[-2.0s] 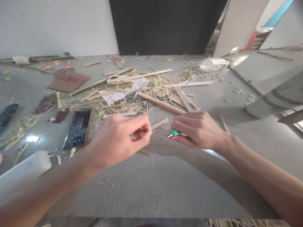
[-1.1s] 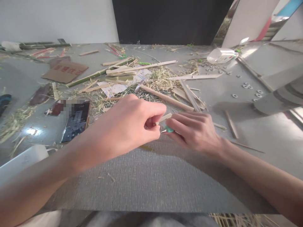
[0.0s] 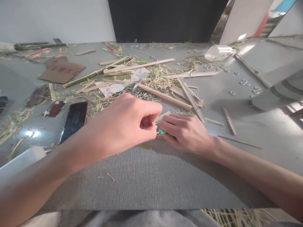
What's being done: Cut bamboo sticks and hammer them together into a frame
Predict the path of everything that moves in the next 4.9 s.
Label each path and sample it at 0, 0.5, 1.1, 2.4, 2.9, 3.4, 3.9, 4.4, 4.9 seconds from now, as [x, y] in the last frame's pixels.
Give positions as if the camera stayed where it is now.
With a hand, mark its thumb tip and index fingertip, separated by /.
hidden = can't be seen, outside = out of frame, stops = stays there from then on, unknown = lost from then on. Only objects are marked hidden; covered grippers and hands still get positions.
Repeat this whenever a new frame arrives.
thin pale bamboo stick: [154, 124] [152, 143] [152, 145] [154, 144] [152, 144] [153, 146] [151, 131] [146, 127] [151, 121]
left hand: [148, 123]/[143, 128] [148, 124]/[143, 129] [149, 125]/[143, 130] [148, 129]/[140, 132] [147, 126]/[139, 129] [148, 127]/[140, 130] [147, 119]/[141, 122] [141, 112]/[139, 113] [151, 122]/[147, 127]

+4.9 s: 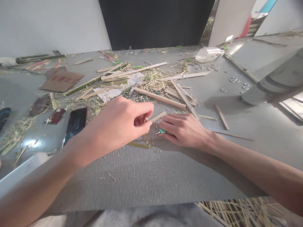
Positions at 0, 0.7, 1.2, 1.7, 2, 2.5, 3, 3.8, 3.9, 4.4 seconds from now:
green utility knife: [162, 131] [162, 134] [161, 134] [161, 133] [157, 137] [159, 131] [158, 135] [156, 134] [155, 138] [156, 133]
thin pale bamboo stick: [146, 121] [147, 134] [147, 136] [147, 137] [146, 135] [143, 137] [142, 137] [145, 139] [144, 137] [143, 140]
left hand: [145, 122]/[142, 126] [148, 135]/[145, 141] [148, 134]/[147, 142] [150, 133]/[148, 141] [148, 131]/[146, 139] [147, 128]/[129, 136] [145, 127]/[128, 136] stops
right hand: [160, 134]/[165, 131] [158, 137]/[164, 133] [158, 137]/[165, 134] [156, 136]/[163, 132] [156, 138]/[162, 134] [156, 133]/[165, 132] [154, 137]/[161, 134] [156, 137]/[160, 134] [156, 139]/[159, 135] [154, 136]/[160, 133]

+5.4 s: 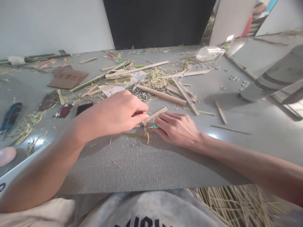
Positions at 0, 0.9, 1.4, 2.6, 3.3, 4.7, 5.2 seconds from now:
green utility knife: [155, 127] [156, 126] [173, 115] [165, 118] [162, 117] [159, 119] [156, 125]
thin pale bamboo stick: [145, 127] [150, 119] [153, 114] [150, 120] [149, 121] stops
right hand: [154, 128]/[159, 125] [158, 126]/[163, 125] [165, 116]/[165, 119] [162, 120]/[168, 121] [158, 120]/[165, 120] [156, 120]/[161, 119] [155, 125]/[160, 121]

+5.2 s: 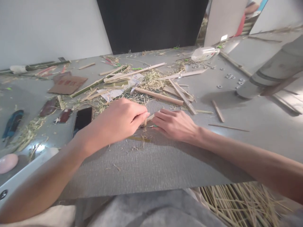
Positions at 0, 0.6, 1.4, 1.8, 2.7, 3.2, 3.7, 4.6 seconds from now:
green utility knife: [154, 126] [155, 120] [152, 124] [153, 120] stops
left hand: [146, 113]/[134, 124] [145, 111]/[133, 123] [143, 110]/[132, 122] [141, 109]/[130, 122] [140, 110]/[128, 121] [142, 110]/[129, 120] [142, 111]/[130, 121] [140, 109]/[127, 120]

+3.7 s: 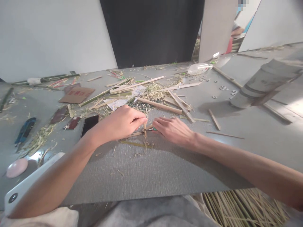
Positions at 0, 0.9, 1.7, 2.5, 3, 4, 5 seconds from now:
green utility knife: [154, 129] [153, 127] [159, 130] [176, 136] [160, 148] [162, 154] hidden
thin pale bamboo stick: [145, 129] [144, 130] [139, 103] [142, 128] [133, 119] stops
left hand: [145, 120]/[134, 128] [143, 118]/[132, 128] [129, 92]/[132, 105] [143, 130]/[144, 125] [130, 118]/[131, 118] [132, 118]/[133, 120] [132, 119]/[133, 121]
right hand: [156, 130]/[158, 129] [154, 129]/[157, 128] [159, 133]/[161, 131] [163, 133]/[163, 133] [158, 143]/[150, 140] [158, 150]/[154, 148] unknown

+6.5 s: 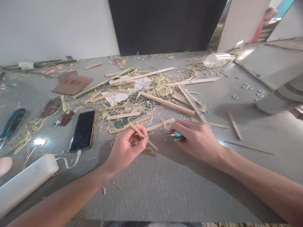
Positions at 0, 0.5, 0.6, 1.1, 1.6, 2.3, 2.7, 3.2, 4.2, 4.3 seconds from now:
thin pale bamboo stick: [143, 137] [142, 136] [141, 136] [142, 134] [143, 137] [141, 139] [142, 140] [143, 141] [144, 144] [144, 143]
short olive-green bamboo strip: [149, 153] [149, 153] [149, 153] [149, 153] [149, 153] [149, 153] [149, 153] [149, 153] [148, 157] [145, 162]
left hand: [148, 137]/[146, 139] [146, 138]/[146, 138] [146, 138]/[146, 138] [144, 134]/[144, 125] [144, 134]/[146, 133] [138, 132]/[143, 138] [141, 136]/[144, 141] [144, 137]/[146, 144] [151, 141]/[145, 151] [150, 140]/[147, 147]

